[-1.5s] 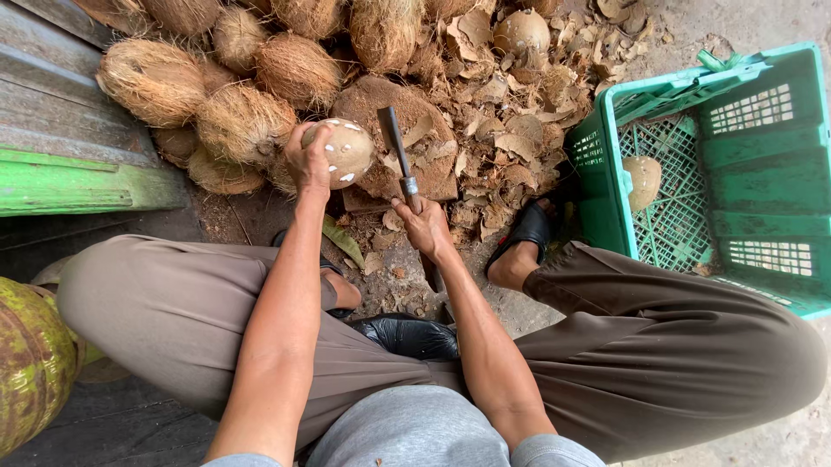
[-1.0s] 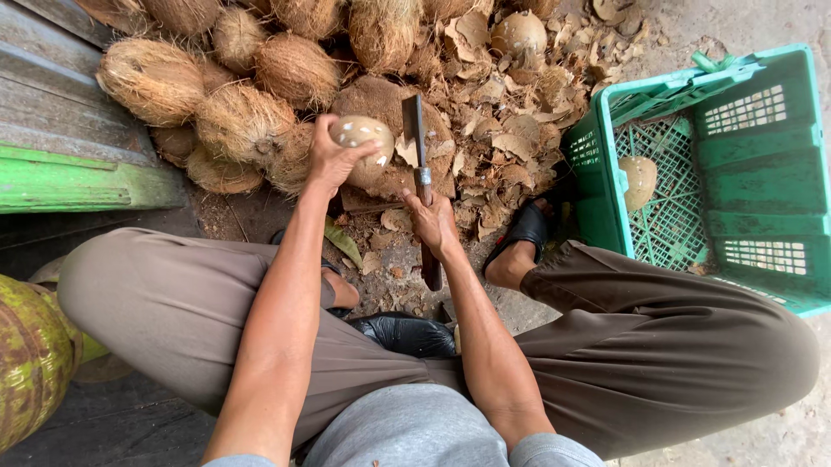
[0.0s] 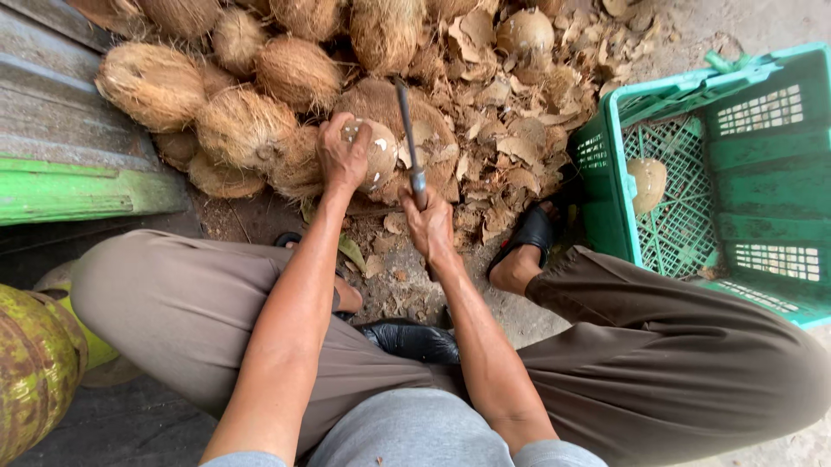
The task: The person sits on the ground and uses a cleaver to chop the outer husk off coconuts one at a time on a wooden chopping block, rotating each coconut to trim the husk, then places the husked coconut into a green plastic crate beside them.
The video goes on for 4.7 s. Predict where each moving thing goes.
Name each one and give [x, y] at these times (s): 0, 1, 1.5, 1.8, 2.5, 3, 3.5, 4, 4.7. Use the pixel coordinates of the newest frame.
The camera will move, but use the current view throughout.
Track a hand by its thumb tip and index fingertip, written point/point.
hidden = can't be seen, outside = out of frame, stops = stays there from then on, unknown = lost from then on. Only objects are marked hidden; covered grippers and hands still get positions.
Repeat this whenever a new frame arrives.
cleaver with wooden handle: [418, 183] [405, 189] [422, 185] [424, 182] [432, 169] [417, 182] [422, 177] [409, 193] [416, 188]
left hand: [369, 119]/[356, 123] [369, 127]/[354, 122] [365, 125]/[354, 120] [363, 128]/[355, 123] [389, 172]/[345, 111] [378, 163]/[339, 122] [375, 127]/[342, 106] [349, 114]/[350, 125] [365, 110]/[342, 99]
right hand: [405, 194]/[411, 212] [401, 199]/[404, 215] [412, 200]/[431, 214] [416, 199]/[438, 213] [419, 189]/[430, 205] [406, 198]/[422, 219] [408, 190]/[423, 213] [398, 202]/[411, 224] [400, 196]/[413, 217]

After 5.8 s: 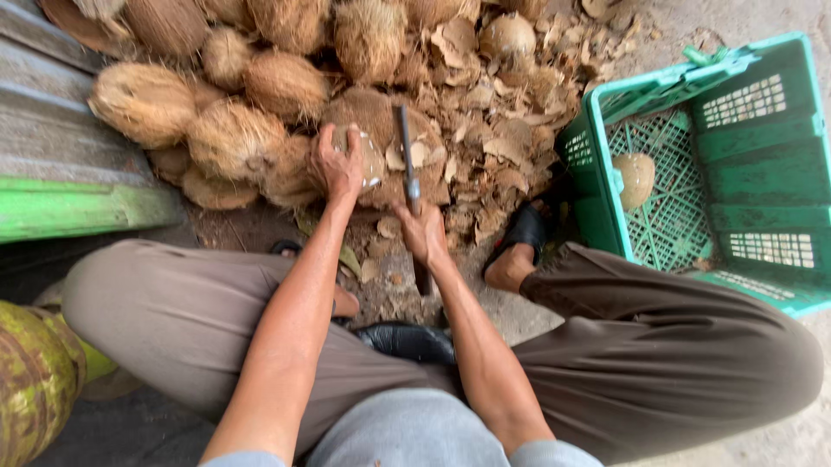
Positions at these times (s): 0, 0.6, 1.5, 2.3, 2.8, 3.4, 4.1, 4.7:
cleaver with wooden handle: [412, 189] [410, 182] [411, 192] [402, 170] [398, 173] [389, 178] stops
shelled coconut with white nicks: [352, 158] [352, 154] [351, 156] [323, 158] [372, 146] [680, 71] [655, 144] [653, 150]
left hand: [354, 125]/[332, 121] [353, 121]/[330, 121] [353, 122]/[335, 127] [320, 136]/[302, 127] [348, 137]/[365, 108] [227, 78]/[146, 59] [251, 148]/[184, 113] [250, 152]/[180, 121]
right hand: [395, 200]/[407, 219] [395, 196]/[409, 216] [393, 200]/[407, 220] [399, 192]/[412, 197] [372, 191]/[419, 121] [680, 55]/[724, 59] [637, 131]/[698, 125] [646, 123]/[691, 130]

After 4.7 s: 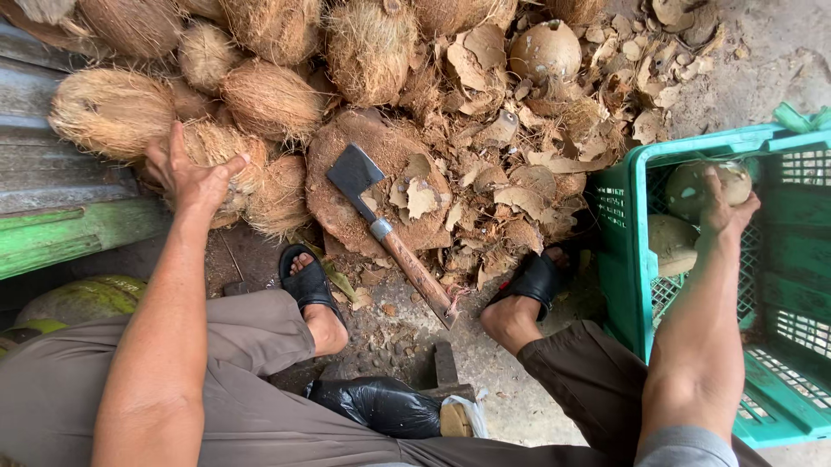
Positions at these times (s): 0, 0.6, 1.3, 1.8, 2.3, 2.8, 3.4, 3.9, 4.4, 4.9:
cleaver with wooden handle: [380, 228] [380, 228] [388, 229] [536, 225] [417, 231] [446, 237] [402, 251] [407, 239] [419, 224] [420, 234]
brown fibrous coconut: [270, 100] [278, 102] [280, 110] [305, 113] [337, 168] [342, 168] [347, 186] [347, 189] [356, 185] [358, 176]
left hand: [247, 159]/[173, 122] [315, 109]/[259, 48] [322, 132]/[269, 61] [341, 107]/[268, 50] [357, 143]/[311, 121] [374, 148]/[322, 114] [321, 120]/[338, 142] [331, 124]/[346, 146] [356, 118]/[350, 135] [368, 110]/[348, 115]
right hand: [705, 157]/[760, 169] [623, 179]/[623, 178] [413, 251]/[424, 225] [524, 210]/[531, 212] [419, 234]/[428, 231] [451, 227]/[450, 224] [405, 237]/[406, 246] [411, 236]/[407, 249] [416, 230]/[414, 241] [413, 233]/[425, 243]

